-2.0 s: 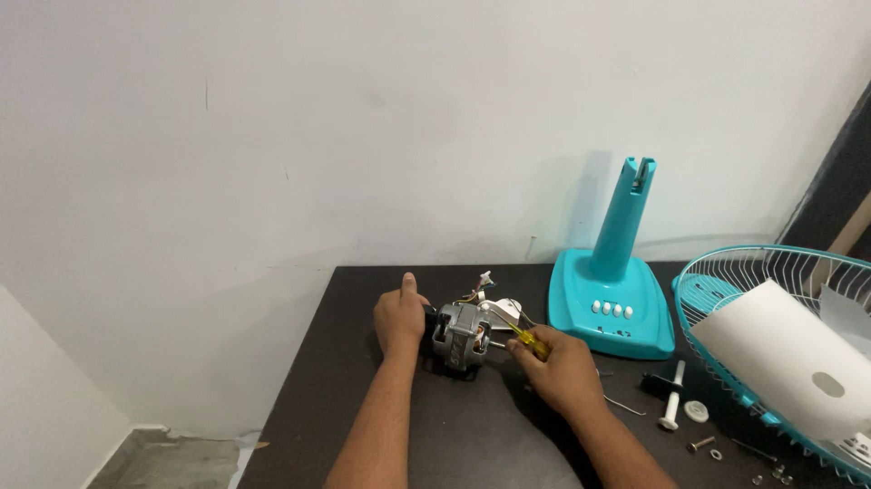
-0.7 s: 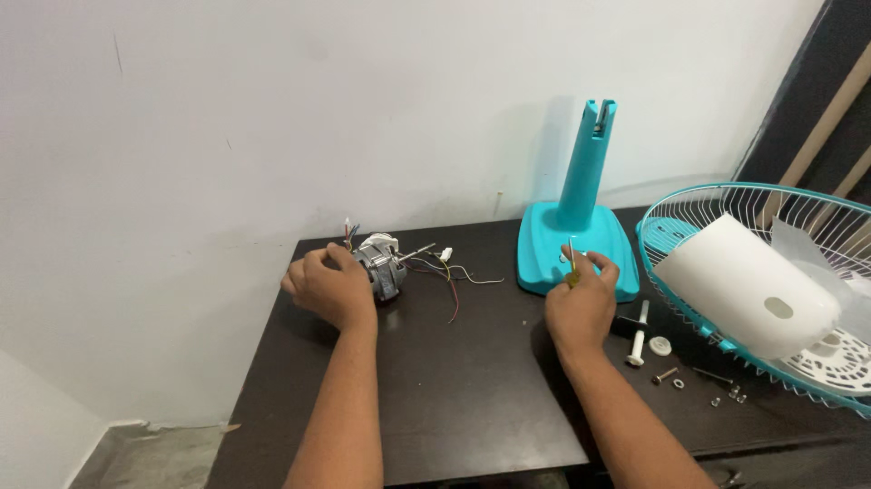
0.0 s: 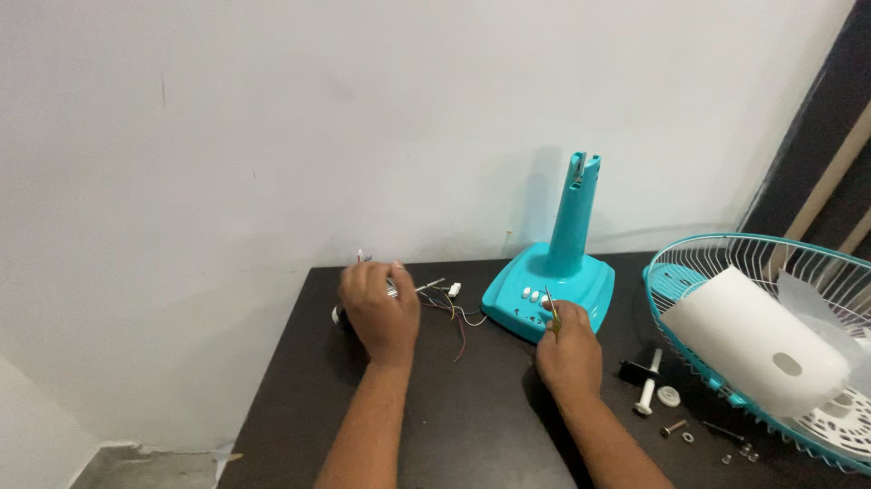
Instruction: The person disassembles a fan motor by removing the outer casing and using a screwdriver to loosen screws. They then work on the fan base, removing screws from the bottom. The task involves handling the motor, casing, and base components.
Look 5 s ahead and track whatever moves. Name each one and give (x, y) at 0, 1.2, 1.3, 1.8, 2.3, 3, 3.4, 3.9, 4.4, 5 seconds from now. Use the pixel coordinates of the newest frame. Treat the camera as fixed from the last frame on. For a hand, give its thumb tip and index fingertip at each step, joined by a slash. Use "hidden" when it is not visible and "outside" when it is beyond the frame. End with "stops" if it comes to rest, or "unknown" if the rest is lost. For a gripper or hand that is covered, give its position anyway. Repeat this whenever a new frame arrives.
yellow-handled screwdriver: (554, 315) (573, 305) (572, 307) (561, 321) (657, 430) outside outside outside outside outside
teal fan base with black underside: (551, 281) (516, 303) (516, 306) (515, 317) (571, 429) outside outside outside outside outside
left hand: (397, 265)/(395, 274) (467, 291)/(446, 283) (472, 288)/(452, 278) (424, 344)/(446, 303) (465, 453)/(512, 416) outside outside outside outside outside
right hand: (553, 323)/(548, 305) (558, 306)/(575, 286) (557, 307)/(572, 288) (557, 327)/(561, 303) (629, 438)/(617, 404) outside outside outside outside outside

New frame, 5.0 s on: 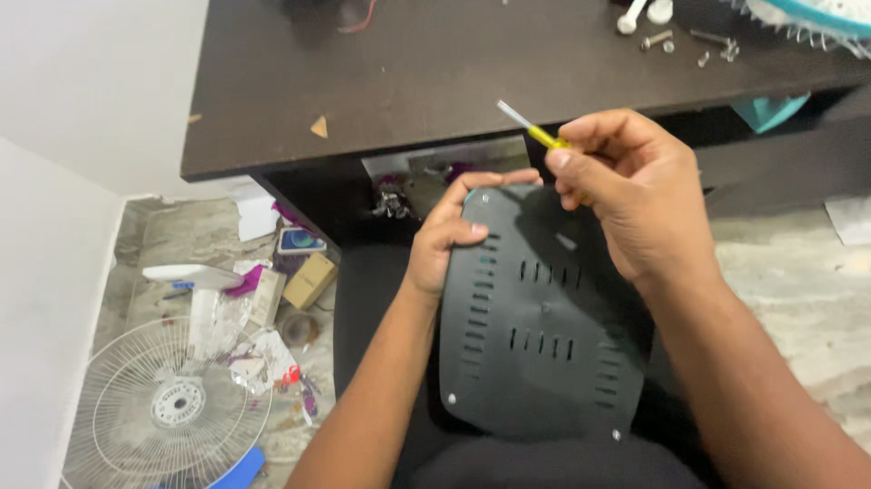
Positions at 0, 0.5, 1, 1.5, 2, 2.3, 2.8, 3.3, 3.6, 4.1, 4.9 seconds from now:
yellow-handled screwdriver: (547, 140) (558, 119) (574, 165) (540, 175) (517, 185) (515, 187) (523, 182) (509, 192) (514, 194) (528, 192) (530, 178)
teal fan base with black underside: (547, 311) (542, 305) (577, 314) (572, 320) (573, 323) (567, 320) (567, 316) (570, 320) (564, 319) (566, 324) (574, 302)
small silver screw: (485, 198) (473, 204) (505, 215) (488, 215) (484, 217) (481, 216) (483, 210) (485, 212) (483, 213) (488, 221) (502, 205)
left hand: (475, 232)/(502, 186) (465, 237)/(502, 187) (503, 253)/(518, 209) (492, 249)/(498, 216) (492, 246)/(496, 214) (491, 244)/(501, 208) (494, 238)/(521, 200) (493, 237)/(521, 194) (485, 240)/(514, 186) (491, 242)/(519, 210) (517, 213)/(521, 195)
right hand: (565, 149)/(569, 134) (553, 120)/(597, 57) (556, 183)/(623, 112) (521, 195)/(575, 129) (504, 202)/(531, 140) (504, 193)/(525, 144) (497, 195)/(524, 140) (494, 204)/(498, 156) (504, 191)/(516, 150) (515, 188)/(539, 150) (510, 179)/(536, 144)

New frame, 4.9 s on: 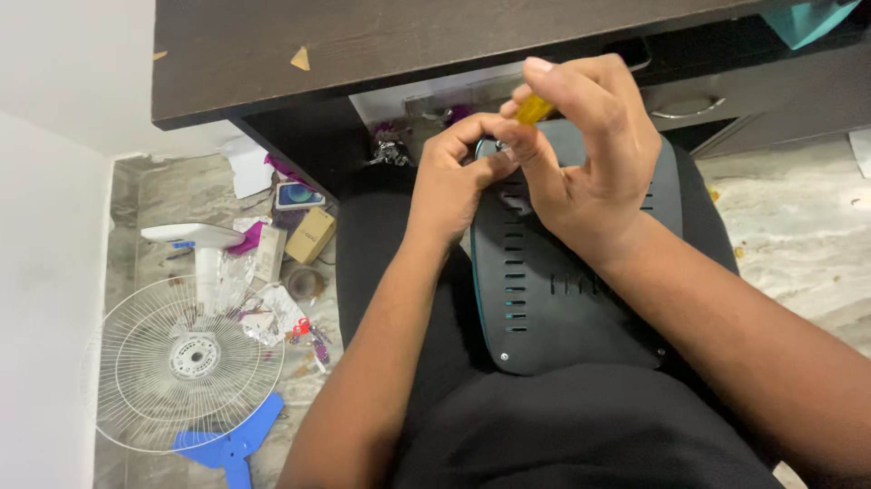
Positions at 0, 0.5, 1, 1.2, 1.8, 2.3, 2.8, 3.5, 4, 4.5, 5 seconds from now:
yellow-handled screwdriver: (529, 113) (534, 104) (548, 114) (524, 136) (534, 107) (532, 137) (573, 113) (554, 145) (541, 146) (522, 144) (532, 170)
teal fan base with black underside: (574, 254) (568, 270) (581, 266) (576, 266) (581, 266) (582, 269) (583, 271) (583, 272) (582, 273) stops
small silver screw: (498, 145) (484, 151) (495, 154) hidden hidden hidden (500, 160) (497, 161) (501, 165) (497, 165) (493, 166)
left hand: (514, 161)/(518, 141) (494, 176)/(491, 152) (506, 171)/(489, 151) (505, 176)/(496, 163) (507, 180)/(496, 161) (511, 173)/(500, 154) (513, 179)/(499, 168) (511, 174)/(500, 165) (515, 174)/(513, 154) (508, 178)/(502, 155) (502, 175)/(496, 156)
right hand: (507, 117)/(538, 68) (517, 122)/(563, 36) (526, 131)/(578, 40) (503, 151)/(530, 74) (537, 132)/(569, 44) (533, 149)/(565, 83) (557, 126)/(599, 54) (529, 156)/(574, 81) (535, 155)/(536, 106) (500, 164)/(519, 140) (495, 174)/(511, 156)

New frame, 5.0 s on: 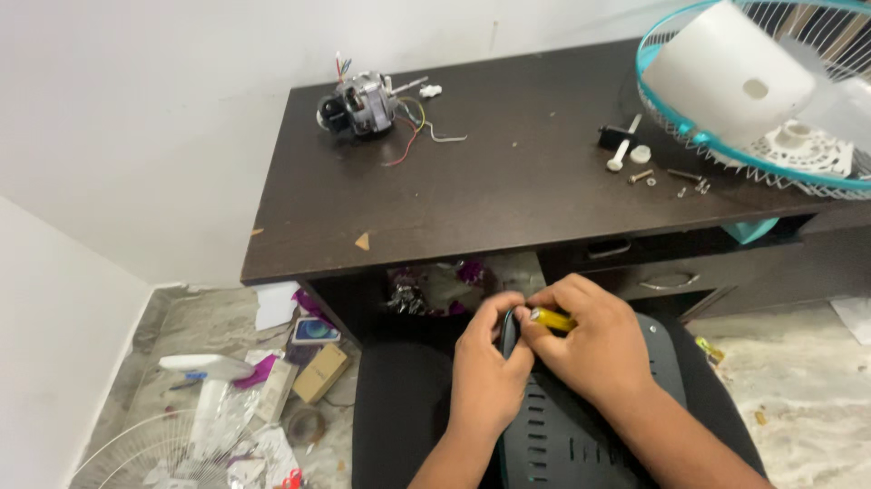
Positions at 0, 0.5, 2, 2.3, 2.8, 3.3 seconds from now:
yellow-handled screwdriver: (553, 319) (554, 322) (538, 332) (553, 336) (540, 337) (511, 334)
left hand: (528, 321)/(523, 304) (533, 345)/(509, 289) (535, 354)/(531, 290) (526, 325)/(533, 306) (554, 356)/(512, 355) (533, 340)/(530, 310)
right hand: (522, 320)/(536, 306) (522, 325)/(532, 308) (522, 324)/(530, 305) (525, 315)/(537, 305) (523, 343)/(527, 313) (524, 348)/(519, 325)

